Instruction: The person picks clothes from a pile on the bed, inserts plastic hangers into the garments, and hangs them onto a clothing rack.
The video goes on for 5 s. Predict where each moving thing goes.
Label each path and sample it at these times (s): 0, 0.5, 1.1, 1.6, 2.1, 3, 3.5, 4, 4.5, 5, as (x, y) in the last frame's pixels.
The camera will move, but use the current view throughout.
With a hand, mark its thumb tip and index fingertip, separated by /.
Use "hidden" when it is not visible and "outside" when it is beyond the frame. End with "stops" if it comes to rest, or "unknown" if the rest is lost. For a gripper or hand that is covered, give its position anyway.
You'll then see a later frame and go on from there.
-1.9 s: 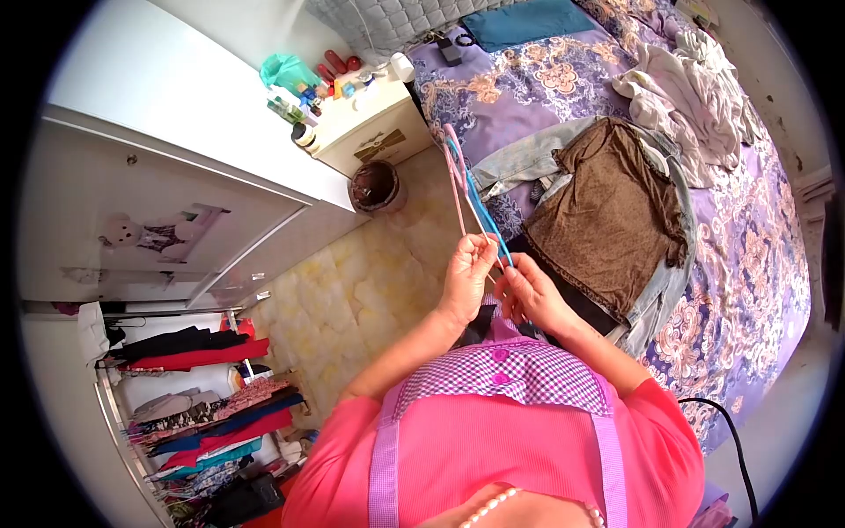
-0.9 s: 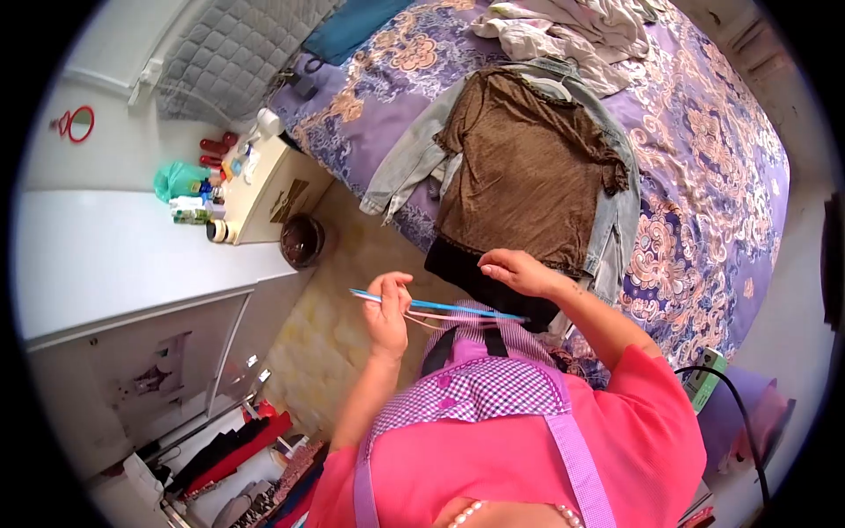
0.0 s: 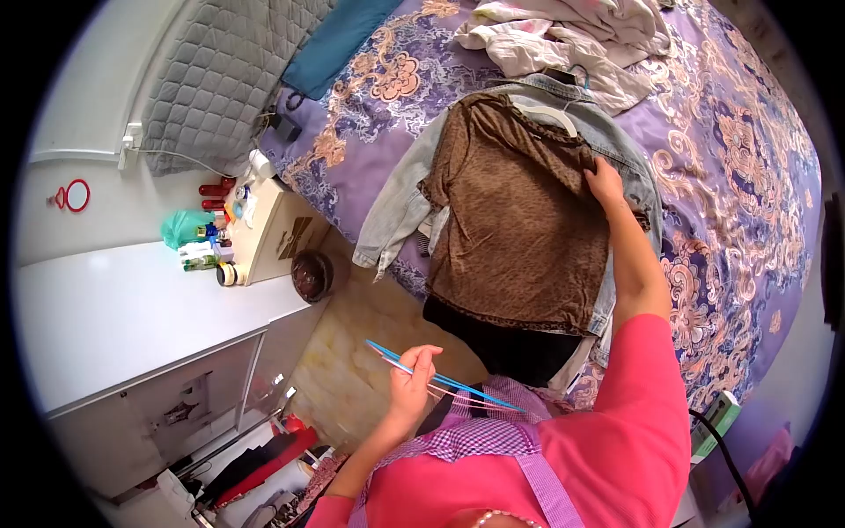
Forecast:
bunch of blue and pink plastic hangers: (442, 384) (404, 428) (313, 481) outside outside (277, 519) outside outside (263, 522) (257, 501)
brown top on a white hanger: (519, 215) (517, 205) (322, 377) (323, 473) (322, 475) (266, 473) (247, 504) (252, 502) (265, 511) (265, 511)
left hand: (427, 353)/(439, 352) (379, 402)/(393, 398) (263, 490)/(263, 465) (292, 525)/(287, 516) outside (273, 523)/(273, 519) outside outside (257, 519)/(257, 516) (241, 502)/(246, 501)
right hand: (587, 171)/(597, 164) (602, 181)/(607, 164) (350, 485)/(330, 483) (325, 520)/(311, 520) (286, 506)/(285, 505) (235, 507)/(233, 504) outside outside (243, 521)/(243, 516) (275, 503)/(280, 500)

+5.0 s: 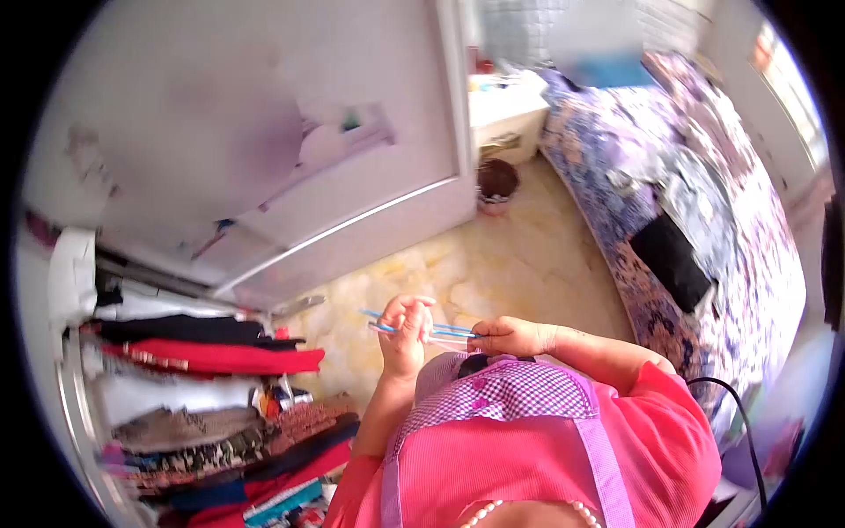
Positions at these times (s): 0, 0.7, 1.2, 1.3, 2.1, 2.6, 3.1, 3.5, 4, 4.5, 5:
bunch of blue and pink plastic hangers: (436, 330) (654, 200) (668, 152) (670, 157) (716, 179) (710, 183) (718, 175) (717, 174) (706, 158) (692, 252) (652, 338)
Mickey Mouse denim jacket: (693, 211) (693, 211) (693, 211) (693, 211) (693, 211) (696, 200) (711, 185) (713, 171) (713, 152) (688, 177) (648, 235)
left hand: (418, 305)/(429, 308) (656, 178)/(660, 196) (685, 147)/(686, 154) (689, 151)/(689, 158) (715, 173)/(714, 180) (708, 176)/(708, 182) (714, 168)/(715, 174) (718, 167)/(707, 158) (699, 135)/(682, 123) (681, 224)/(673, 222) (669, 232)/(636, 232)
right hand: (477, 349)/(472, 354) (657, 246)/(648, 248) (676, 193)/(669, 193) (682, 194)/(674, 195) (726, 199)/(732, 198) (724, 194)/(727, 194) (731, 196)/(735, 192) (729, 202)/(727, 193) (744, 192)/(731, 177) (730, 188)/(711, 165) (668, 277)/(661, 246)

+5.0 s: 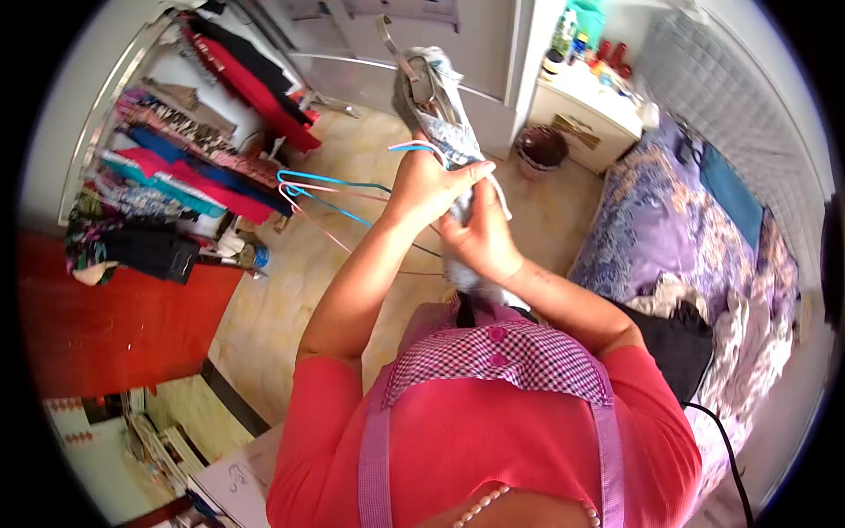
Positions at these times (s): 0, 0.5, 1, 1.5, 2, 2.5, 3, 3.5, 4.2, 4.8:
bunch of blue and pink plastic hangers: (350, 207) (265, 208) (240, 322) (202, 372) (181, 366) (179, 310) (135, 283) (131, 265) (124, 271) (134, 275)
Mickey Mouse denim jacket: (449, 139) (382, 203) (353, 269) (250, 297) (213, 292) (212, 251) (174, 214) (131, 226) (111, 215) (125, 219)
left hand: (482, 166)/(449, 134) (379, 202)/(352, 171) (333, 284)/(306, 274) (219, 296)/(206, 298) (176, 296)/(174, 303) (169, 265)/(167, 262) (130, 225)/(117, 228) (110, 244)/(111, 248) (109, 250)/(116, 247) (115, 242)/(114, 239)
right hand: (445, 211)/(468, 177) (475, 158)/(469, 142) (395, 220)/(373, 208) (300, 362)/(278, 334) (224, 338)/(215, 306) (195, 249)/(198, 236) (166, 224)/(167, 209) (114, 233)/(116, 224) (89, 221)/(92, 211) (100, 223)/(104, 210)

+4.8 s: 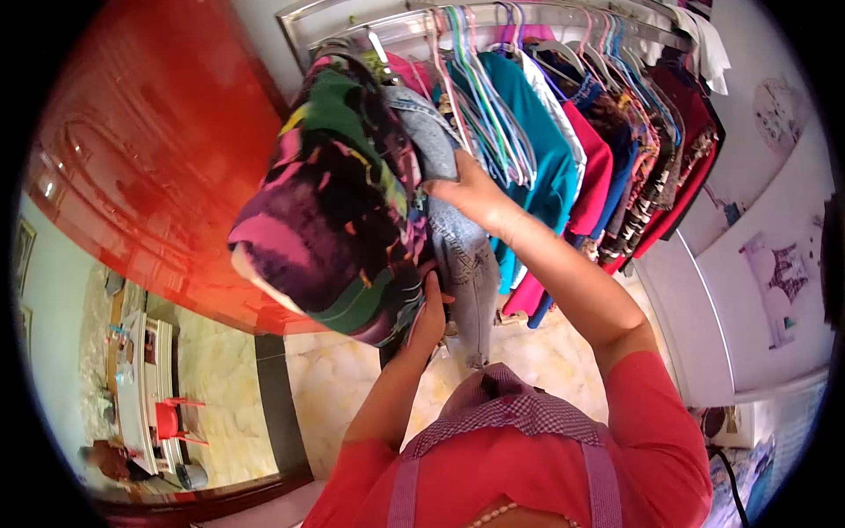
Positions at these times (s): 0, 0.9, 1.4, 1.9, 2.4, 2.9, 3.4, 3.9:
bunch of blue and pink plastic hangers: (480, 422) (574, 501) outside hidden hidden hidden hidden hidden
Mickey Mouse denim jacket: (456, 224) (533, 350) (533, 350) hidden hidden hidden hidden hidden
left hand: (432, 273)/(418, 248) (617, 487)/(620, 480) outside unknown
right hand: (427, 186)/(441, 160) (601, 477)/(599, 464) outside unknown

